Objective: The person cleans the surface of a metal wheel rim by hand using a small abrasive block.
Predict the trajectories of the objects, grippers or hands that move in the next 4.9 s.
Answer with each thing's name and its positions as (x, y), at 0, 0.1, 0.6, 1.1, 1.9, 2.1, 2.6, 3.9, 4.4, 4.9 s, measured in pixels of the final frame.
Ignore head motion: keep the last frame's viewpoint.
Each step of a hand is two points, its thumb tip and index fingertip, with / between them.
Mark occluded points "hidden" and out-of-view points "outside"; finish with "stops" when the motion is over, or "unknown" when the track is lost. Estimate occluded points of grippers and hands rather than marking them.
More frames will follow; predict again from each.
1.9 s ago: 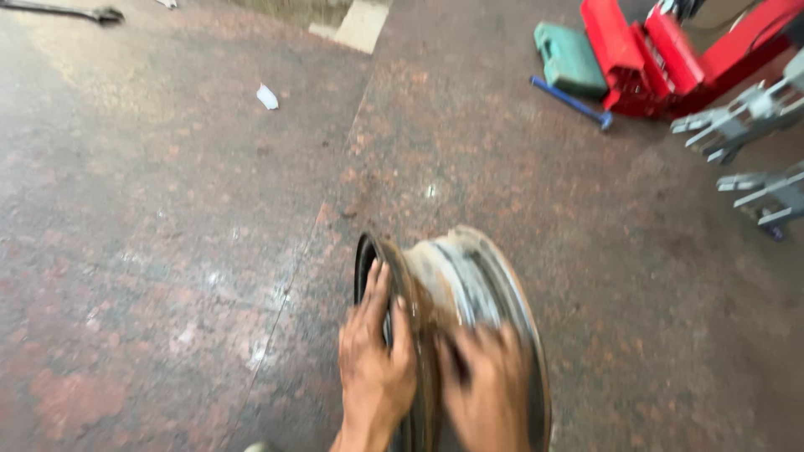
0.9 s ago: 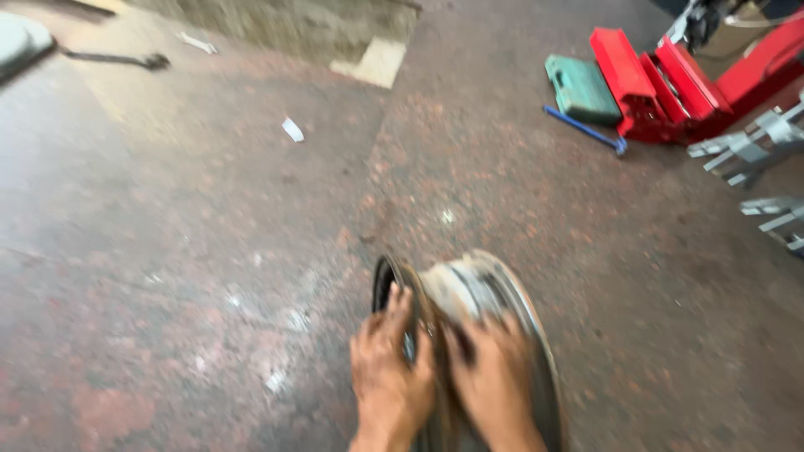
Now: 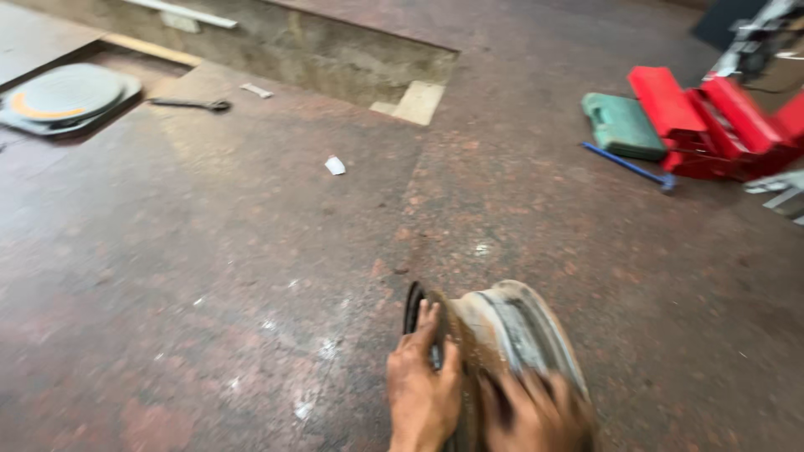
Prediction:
rusty metal wheel rim: (490, 369) (502, 375) (489, 397) (489, 407) (490, 420) (490, 417) (499, 415) (497, 418) (496, 405) (489, 405)
small brown abrasive block: (498, 399) (493, 362) outside (504, 365) (491, 386) (494, 407) (486, 378) (464, 374) outside (559, 380)
left hand: (450, 340)/(433, 304) (452, 341)/(434, 308) (443, 353)/(427, 317) (440, 343)/(427, 309) (439, 346)/(430, 316) (440, 362)/(428, 324) (444, 386)/(430, 343) (432, 374)/(427, 341) (457, 351)/(410, 302) (446, 367)/(427, 299)
right hand: (487, 370)/(499, 360) (482, 371)/(497, 361) (492, 434)/(505, 414) (507, 367)/(517, 360) (476, 372)/(488, 364) (479, 397)/(489, 384) (476, 374)/(487, 364) (454, 364)/(466, 359) (545, 448)/(562, 444) (546, 372)/(564, 372)

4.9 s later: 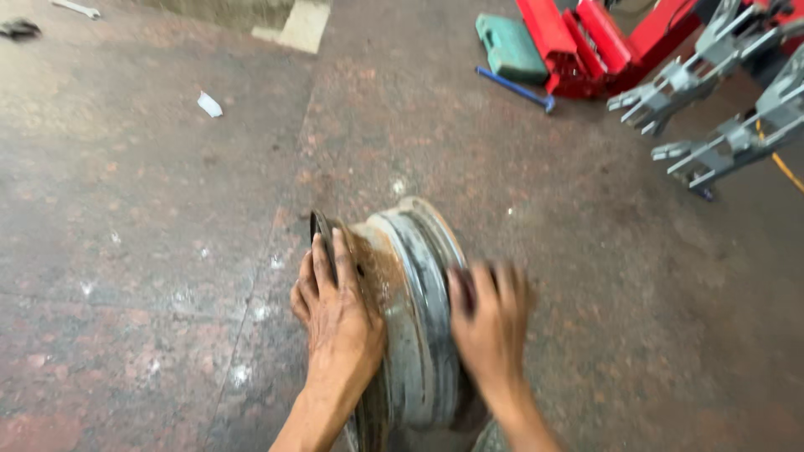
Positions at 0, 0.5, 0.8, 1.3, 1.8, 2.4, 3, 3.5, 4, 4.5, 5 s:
rusty metal wheel rim: (402, 321) (406, 320) (400, 297) (331, 291) (363, 312) (348, 307) (346, 319) (336, 315) (350, 318) (359, 324) (367, 318)
small brown abrasive block: (465, 289) (503, 359) (551, 282) (472, 307) (354, 353) (317, 303) (339, 409) (317, 314) (288, 253) (292, 255) (329, 299)
left hand: (358, 294)/(332, 229) (468, 306)/(469, 240) (434, 230)/(393, 197) (298, 201)/(275, 218) (279, 280)/(319, 308) (285, 329)/(303, 304) (280, 332)/(297, 317) (276, 330)/(299, 310) (296, 333)/(319, 333) (306, 350)/(311, 345) (320, 353)/(320, 340)
right hand: (453, 284)/(469, 282) (516, 354)/(521, 349) (568, 266)/(567, 265) (470, 291)/(464, 281) (344, 359)/(342, 330) (293, 296)/(316, 283) (310, 368)/(330, 359) (298, 301)/(315, 296) (268, 252)/(280, 234) (272, 255)/(286, 239) (304, 300)/(321, 285)

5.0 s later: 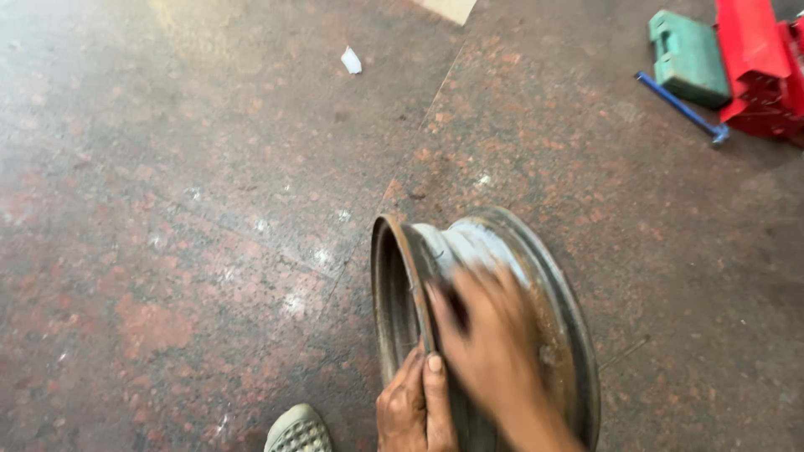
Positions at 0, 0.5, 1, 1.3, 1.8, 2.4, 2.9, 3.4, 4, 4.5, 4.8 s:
rusty metal wheel rim: (482, 334) (475, 329) (474, 324) (471, 317) (465, 302) (466, 297) (450, 339) (453, 332) (454, 324) stops
small brown abrasive block: (455, 308) (450, 382) (450, 375) (453, 371) (444, 395) (433, 204) (407, 240) (407, 237) (434, 392) (418, 324) (393, 241)
left hand: (430, 359)/(425, 340) (413, 339)/(431, 325) (410, 279)/(435, 290) (405, 259)/(427, 269) (390, 211)/(418, 231) (431, 354)/(419, 342) (382, 345)/(400, 359) (383, 310)/(377, 268) (381, 304)/(377, 260) (366, 318)/(375, 281) (374, 336)/(382, 301)
right hand: (431, 302)/(447, 288) (434, 348)/(455, 338) (446, 351)/(456, 319) (441, 352)/(455, 332) (431, 368)/(448, 357) (415, 202)/(427, 174) (391, 239)/(407, 224) (391, 233)/(406, 220) (413, 366)/(428, 358) (387, 308)/(400, 297) (368, 245)/(385, 230)

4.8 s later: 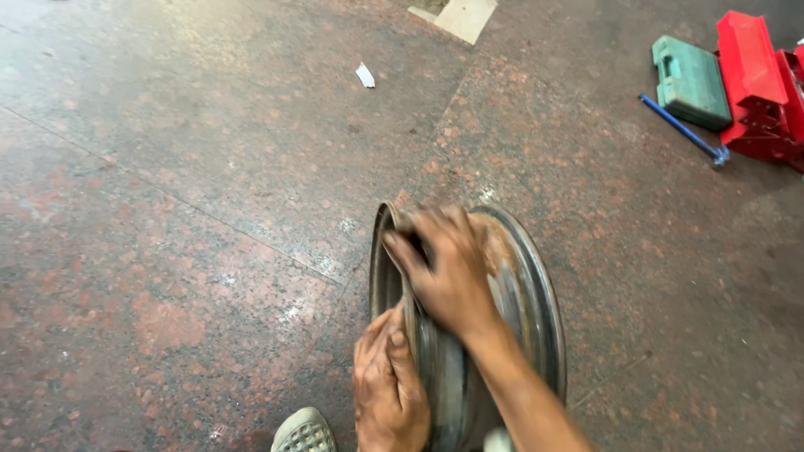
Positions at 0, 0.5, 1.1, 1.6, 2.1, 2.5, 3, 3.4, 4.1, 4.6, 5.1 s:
rusty metal wheel rim: (467, 329) (469, 326) (473, 345) (470, 360) (488, 365) (472, 356) (479, 361) (473, 358) (466, 349) (475, 348) (475, 363)
small brown abrasive block: (416, 245) (418, 355) (403, 244) (414, 247) (440, 337) (420, 333) (411, 262) (406, 256) (403, 252) (416, 256) (432, 341)
left hand: (394, 333)/(401, 303) (393, 373)/(401, 357) (415, 416)/(418, 385) (413, 401)/(405, 370) (410, 366)/(425, 346) (391, 397)/(413, 369) (434, 409)/(404, 365) (432, 411)/(428, 393) (421, 412)/(415, 399) (421, 411)/(420, 411) (421, 441)/(419, 435)
right hand: (393, 247)/(409, 235) (387, 338)/(401, 321) (396, 252)/(408, 249) (397, 251)/(403, 256) (413, 337)/(424, 328) (385, 327)/(402, 311) (398, 269)/(412, 259) (392, 263)/(408, 261) (385, 263)/(403, 239) (395, 255)/(415, 229) (395, 340)/(408, 330)

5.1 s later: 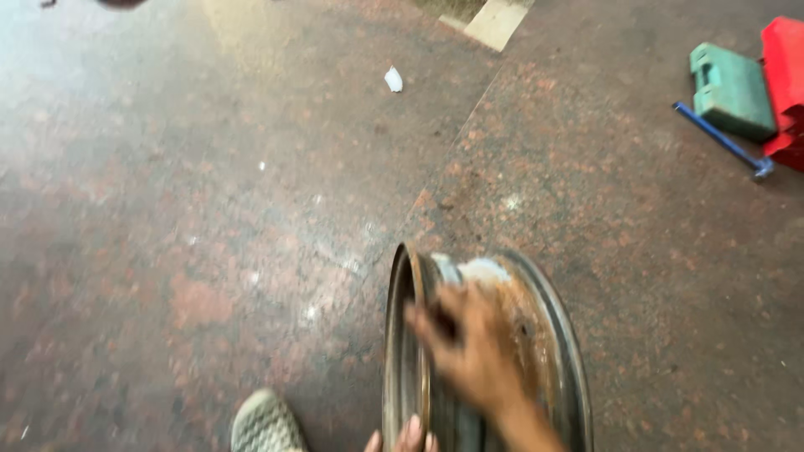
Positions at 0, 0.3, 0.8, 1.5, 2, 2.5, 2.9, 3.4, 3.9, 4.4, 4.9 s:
rusty metal wheel rim: (485, 352) (480, 356) (475, 337) (484, 305) (480, 310) (469, 294) (466, 280) (463, 279) (466, 274) (465, 332) (450, 338)
small brown abrasive block: (440, 321) (433, 296) (452, 278) (442, 268) (437, 220) (438, 310) (433, 280) (424, 215) (428, 209) (440, 265) (417, 224)
left hand: (428, 422)/(427, 415) (440, 420)/(410, 373) (417, 321)/(388, 271) (409, 314)/(382, 269) (404, 302)/(373, 259) (397, 292)/(370, 253) (395, 290)/(373, 243) (388, 284)/(364, 235) (422, 320)/(394, 293) (423, 330)/(388, 292) (392, 344)/(371, 307)
right hand: (405, 318)/(418, 312) (408, 285)/(422, 272) (422, 274)/(441, 279) (408, 255)/(422, 258) (407, 214)/(422, 206) (406, 283)/(430, 290) (403, 274)/(422, 271) (396, 218)/(415, 216) (408, 189)/(422, 181) (422, 253)/(424, 255) (397, 225)/(408, 226)

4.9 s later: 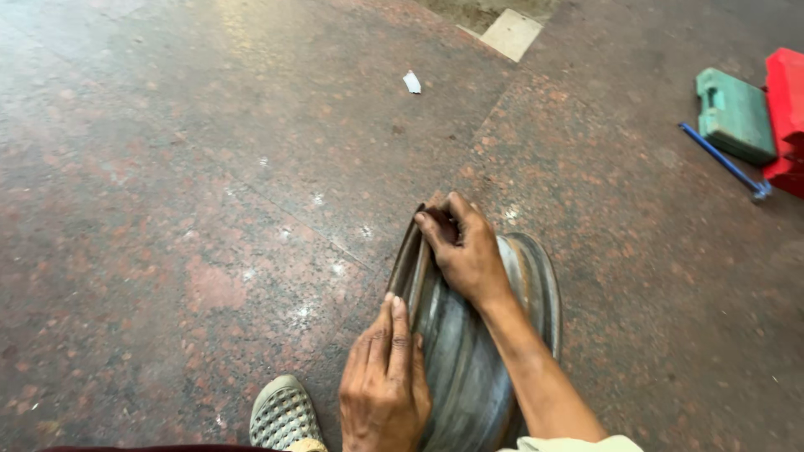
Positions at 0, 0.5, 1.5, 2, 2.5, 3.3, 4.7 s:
rusty metal wheel rim: (470, 339) (475, 318) (485, 318) (472, 312) (483, 318) (478, 298) (473, 292)
small brown abrasive block: (441, 226) (447, 288) (455, 274) (451, 227) (458, 233) (466, 253) (456, 190)
left hand: (412, 341)/(393, 303) (415, 338)/(395, 296) (422, 352)/(414, 314) (409, 331)/(408, 301) (419, 341)/(407, 298) (426, 345)/(438, 305) (442, 346)/(445, 322)
right hand: (422, 225)/(431, 227) (426, 264)/(438, 270) (424, 258)/(435, 259) (423, 225)/(440, 226) (432, 220)/(447, 218) (432, 245)/(454, 249) (439, 191)/(459, 192)

